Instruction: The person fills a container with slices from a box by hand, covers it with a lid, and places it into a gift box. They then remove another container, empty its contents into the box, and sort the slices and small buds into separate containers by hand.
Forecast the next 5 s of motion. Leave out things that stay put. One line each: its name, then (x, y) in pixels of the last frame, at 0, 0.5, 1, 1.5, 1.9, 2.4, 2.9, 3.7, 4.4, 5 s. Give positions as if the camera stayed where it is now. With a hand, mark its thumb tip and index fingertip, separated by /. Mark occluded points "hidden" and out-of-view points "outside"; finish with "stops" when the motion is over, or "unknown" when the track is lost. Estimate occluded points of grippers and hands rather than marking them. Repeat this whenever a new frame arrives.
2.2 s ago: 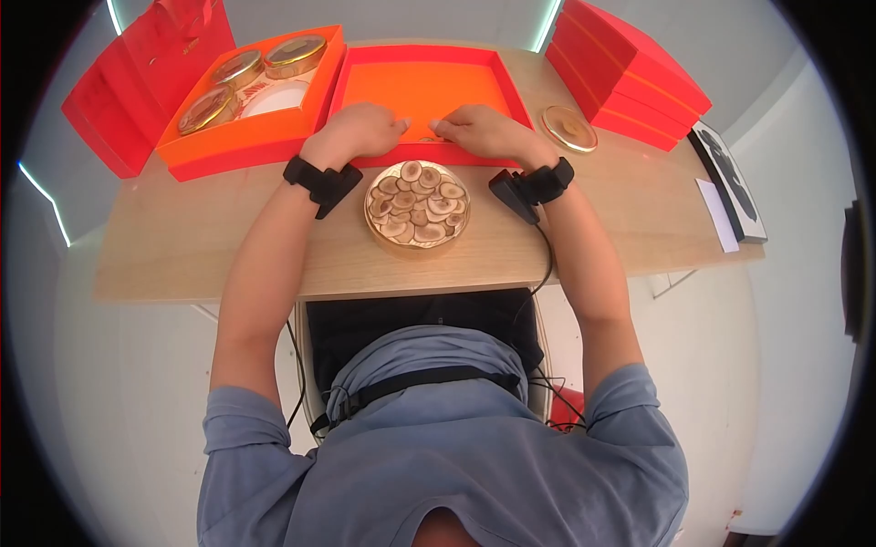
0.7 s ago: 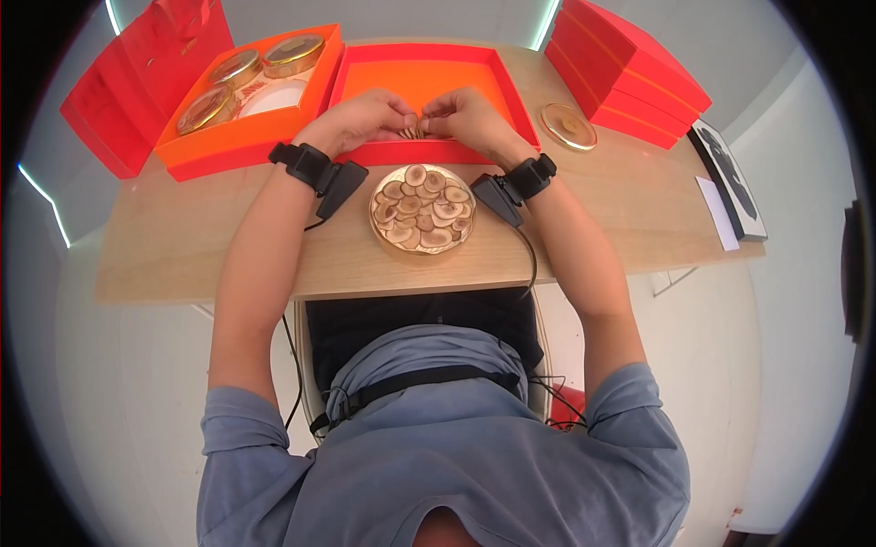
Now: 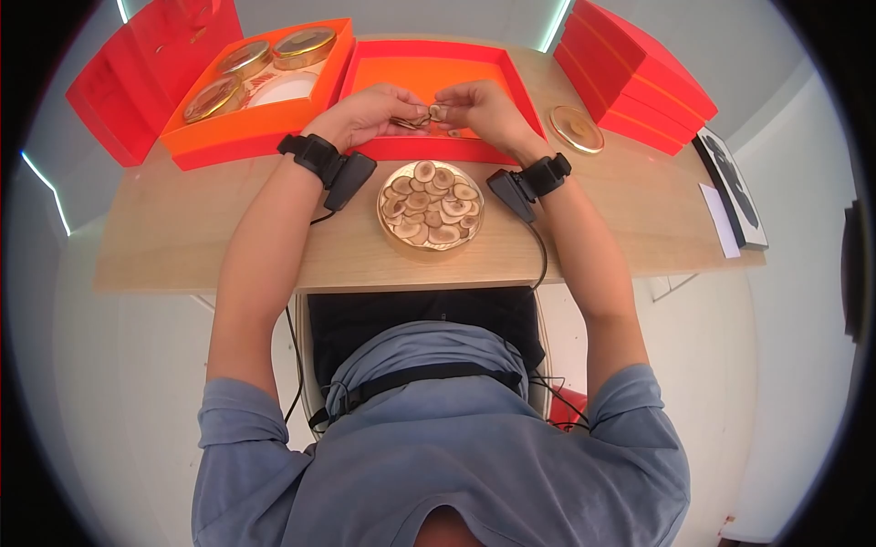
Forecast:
small pale-rimmed slice: hidden hidden hidden hidden (434, 115) (449, 107) (400, 180) stops
round dark-centered slice: hidden hidden hidden hidden hidden hidden hidden (441, 111) (436, 232) (430, 228)
right hand: (439, 112)/(438, 102) (440, 111)/(443, 107) (449, 105)/(449, 99) (420, 157)/(418, 149) (447, 113)/(453, 104) (453, 106)/(456, 98) (410, 164)/(410, 160) (446, 108)/(450, 103) (437, 225)/(426, 213) (442, 126)/(446, 120)

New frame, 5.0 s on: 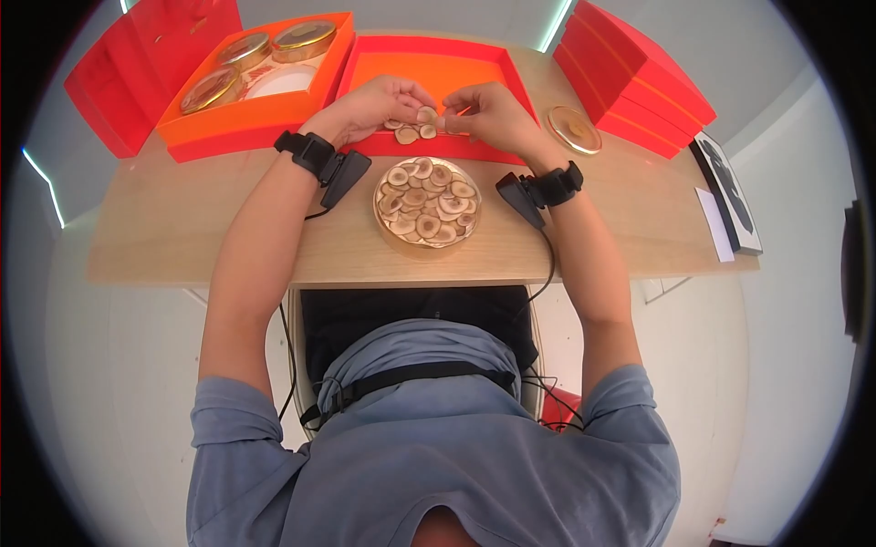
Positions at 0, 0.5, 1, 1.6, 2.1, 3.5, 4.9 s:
bunch of round brown slices: (409, 124) (409, 124) (396, 123) (404, 126) (404, 125) (401, 123) (426, 112)
round tan slice: (427, 116) (448, 106) (438, 186) hidden hidden hidden hidden
flat dark-edged slice: (407, 134) (406, 135) (408, 133) (420, 185) (417, 201) stops
right hand: (441, 122)/(446, 117) (457, 109)/(455, 109) (415, 139)/(408, 129) (434, 183)/(428, 174) (450, 186)/(441, 180) (432, 133)/(432, 131) (439, 103)/(440, 107)

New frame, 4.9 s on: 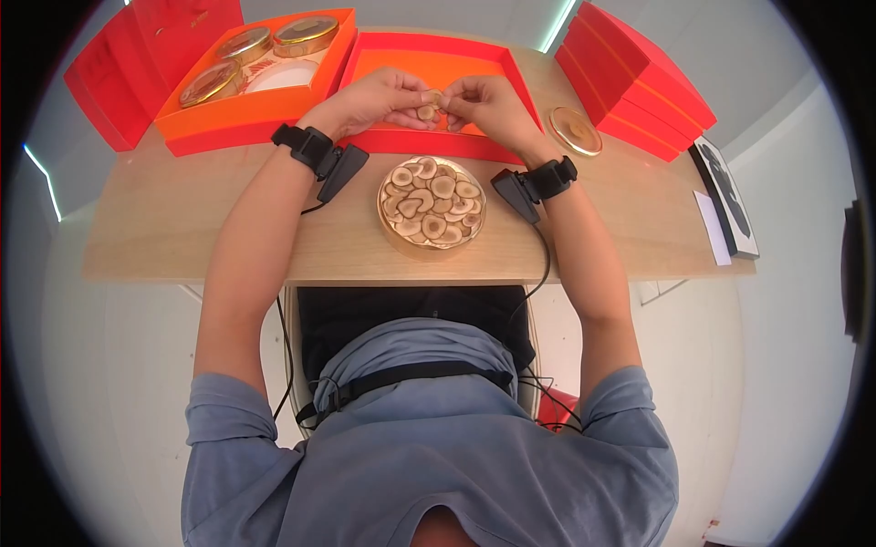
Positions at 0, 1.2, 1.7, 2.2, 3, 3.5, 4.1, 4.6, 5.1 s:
bunch of round brown slices: (428, 109) (418, 113) (419, 94) (424, 100) hidden hidden hidden hidden hidden
thin beige slice: hidden hidden hidden hidden (435, 101) (435, 102) (440, 100) (448, 159) hidden
left hand: (432, 95)/(439, 102) (422, 109)/(428, 106) (434, 94)/(437, 101) (433, 85)/(434, 105) (444, 78)/(439, 120) (442, 72)/(436, 116) (442, 66)/(437, 109) (426, 69)/(414, 108) (431, 117)/(401, 124)
right hand: (442, 101)/(442, 104) (428, 133)/(431, 131) (440, 109)/(445, 103) (446, 159)/(442, 152) (434, 99)/(440, 88) (437, 101)/(449, 78) (453, 101)/(453, 91) (449, 153)/(451, 149) (454, 121)/(449, 124)

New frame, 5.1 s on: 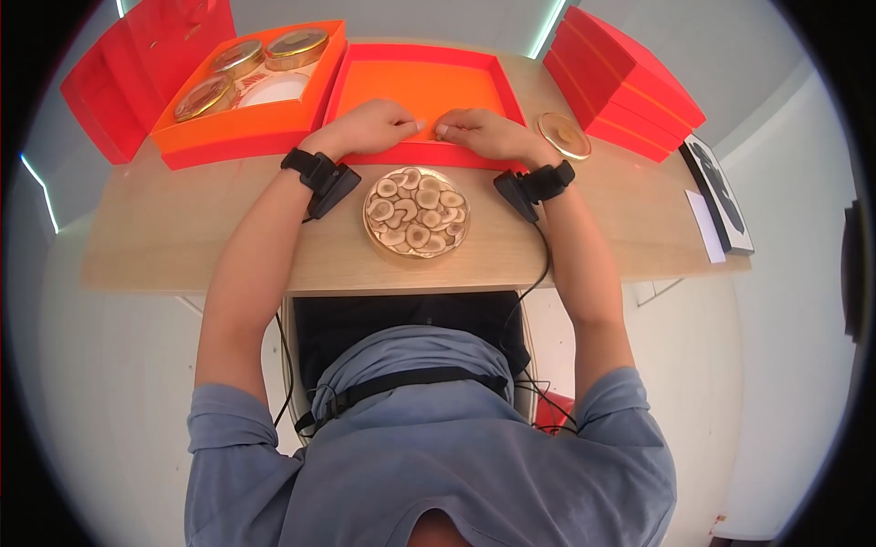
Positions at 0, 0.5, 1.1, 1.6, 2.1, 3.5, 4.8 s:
tiny brown slice: (438, 137) (446, 129) (456, 119) (445, 179) hidden hidden hidden
left hand: (420, 127)/(391, 135) (417, 136)/(405, 147) (420, 146)/(418, 147) (417, 137)/(415, 141) (417, 136)/(415, 142) (418, 115)/(418, 117) (418, 115)/(416, 120)
right hand: (442, 130)/(438, 134) (433, 139)/(427, 141) (457, 118)/(455, 106) (438, 176)/(429, 161) (443, 138)/(443, 130) (431, 126)/(436, 112) (447, 219)/(434, 202)

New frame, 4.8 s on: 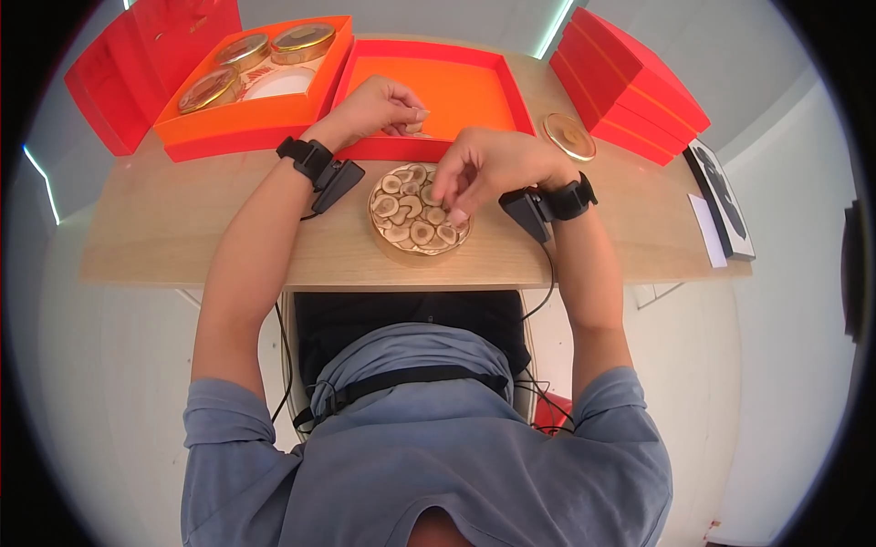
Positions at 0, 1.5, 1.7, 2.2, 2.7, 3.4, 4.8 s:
few small beige slices: (412, 127) (418, 112) (418, 110) (408, 106) (426, 114) hidden hidden
left hand: (425, 112)/(422, 117) (432, 100)/(436, 115) (430, 96)/(437, 108) (417, 96)/(421, 96) (428, 116)/(435, 100) (395, 120)/(362, 130) (421, 132)/(420, 136)
right hand: (453, 217)/(440, 200) (441, 108)/(438, 100) (439, 107)/(437, 101) (445, 127)/(442, 123) (443, 109)/(448, 105) (469, 122)/(488, 135) (431, 151)/(423, 132)

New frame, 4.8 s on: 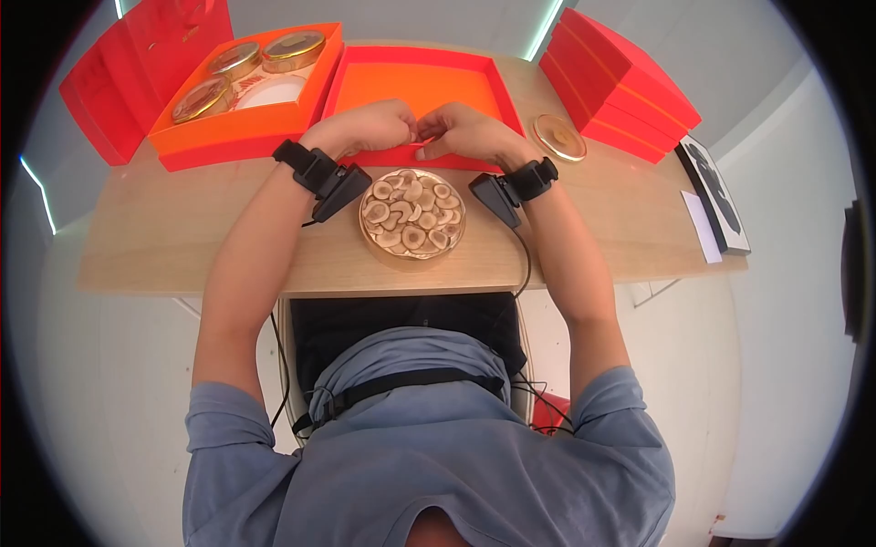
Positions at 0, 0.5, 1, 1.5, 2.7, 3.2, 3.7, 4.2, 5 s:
few thin brown slices: hidden hidden (413, 136) (416, 134) (409, 112) (408, 120) (417, 122) (416, 115) (424, 118)
left hand: (411, 137)/(410, 141) (409, 131)/(409, 134) (403, 140)/(410, 137) (409, 124)/(408, 119) (408, 113)/(408, 103) (409, 117)/(406, 110) (417, 112)/(413, 109) (412, 107)/(412, 103) (418, 118)/(428, 108)
right hand: (421, 156)/(412, 137) (421, 156)/(410, 134) (419, 138)/(412, 132) (421, 127)/(418, 119) (443, 121)/(442, 111) (430, 126)/(435, 114) (426, 124)/(428, 113) (438, 115)/(440, 106) (423, 119)/(431, 110)

